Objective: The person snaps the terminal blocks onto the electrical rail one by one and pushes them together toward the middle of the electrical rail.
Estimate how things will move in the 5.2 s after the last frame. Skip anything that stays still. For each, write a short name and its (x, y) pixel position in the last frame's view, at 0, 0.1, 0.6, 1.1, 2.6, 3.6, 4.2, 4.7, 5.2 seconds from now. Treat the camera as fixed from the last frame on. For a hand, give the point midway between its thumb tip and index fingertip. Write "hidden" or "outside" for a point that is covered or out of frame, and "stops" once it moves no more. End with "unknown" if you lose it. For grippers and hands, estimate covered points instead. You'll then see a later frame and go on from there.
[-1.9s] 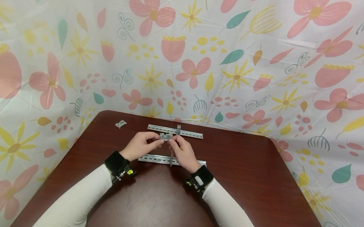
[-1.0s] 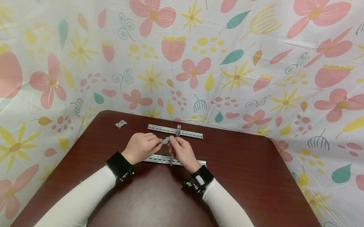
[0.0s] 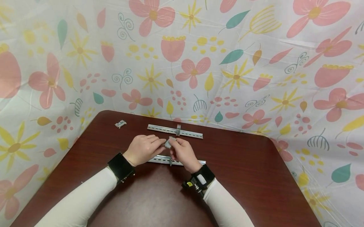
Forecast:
gray terminal block: (168, 144) (172, 143) (178, 148) (179, 155) (177, 161) (175, 161) stops
left hand: (170, 145) (170, 146) (168, 156) (166, 162) (163, 164) stops
right hand: (175, 143) (178, 143) (184, 147) (187, 153) (185, 158) (183, 160) stops

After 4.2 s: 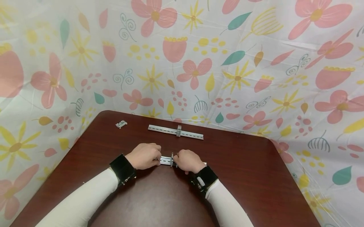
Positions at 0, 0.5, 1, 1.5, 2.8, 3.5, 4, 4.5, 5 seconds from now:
left hand: (164, 164) (164, 164) (164, 164) (164, 164) (161, 155) (150, 140) (143, 133) (134, 129) (132, 130)

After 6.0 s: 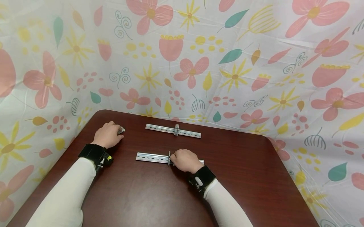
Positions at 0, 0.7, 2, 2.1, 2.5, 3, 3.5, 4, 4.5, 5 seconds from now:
gray terminal block: (121, 130) (121, 131) (128, 131) (130, 130) (136, 132) (139, 133) (141, 134) (146, 137) (154, 141) (160, 144)
left hand: (127, 133) (125, 133) (133, 131) (135, 131) (140, 134) (144, 136) (146, 137) (150, 139) (159, 144) (163, 147)
right hand: (181, 161) (180, 161) (180, 159) (180, 159) (180, 159) (180, 158) (181, 156) (179, 150) (178, 148) (176, 148)

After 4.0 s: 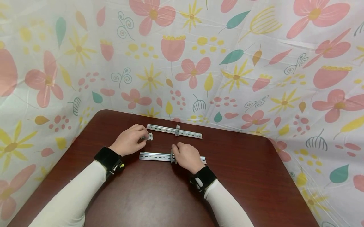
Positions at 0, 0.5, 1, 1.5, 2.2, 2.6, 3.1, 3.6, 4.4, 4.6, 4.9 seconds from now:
gray terminal block: (147, 137) (156, 141) (161, 144) (165, 147) (166, 148) (167, 145) (166, 143) (169, 142) stops
left hand: (151, 140) (160, 144) (164, 147) (168, 150) (171, 151) (170, 148) (168, 145) (170, 146) (173, 146) stops

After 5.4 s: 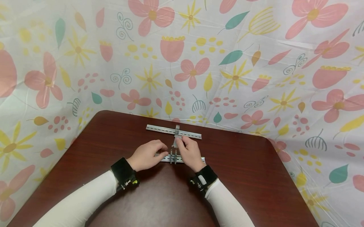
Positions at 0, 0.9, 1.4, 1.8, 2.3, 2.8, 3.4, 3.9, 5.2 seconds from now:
gray terminal block: (177, 141) (182, 146) (183, 151) (183, 155) (182, 158) (180, 158) stops
left hand: (173, 152) (167, 159) stops
right hand: (186, 144) (191, 144) (191, 149) (190, 151) (189, 155) (188, 156) (186, 158) (185, 159) (183, 155)

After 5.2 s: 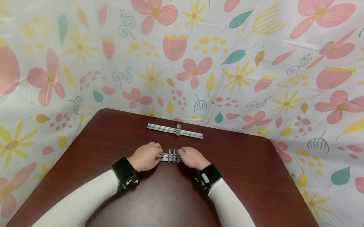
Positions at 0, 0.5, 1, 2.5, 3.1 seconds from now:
gray terminal block: (179, 158) (174, 159) (172, 158) stops
right hand: (184, 154) (181, 158) (180, 159) (176, 160) (177, 163)

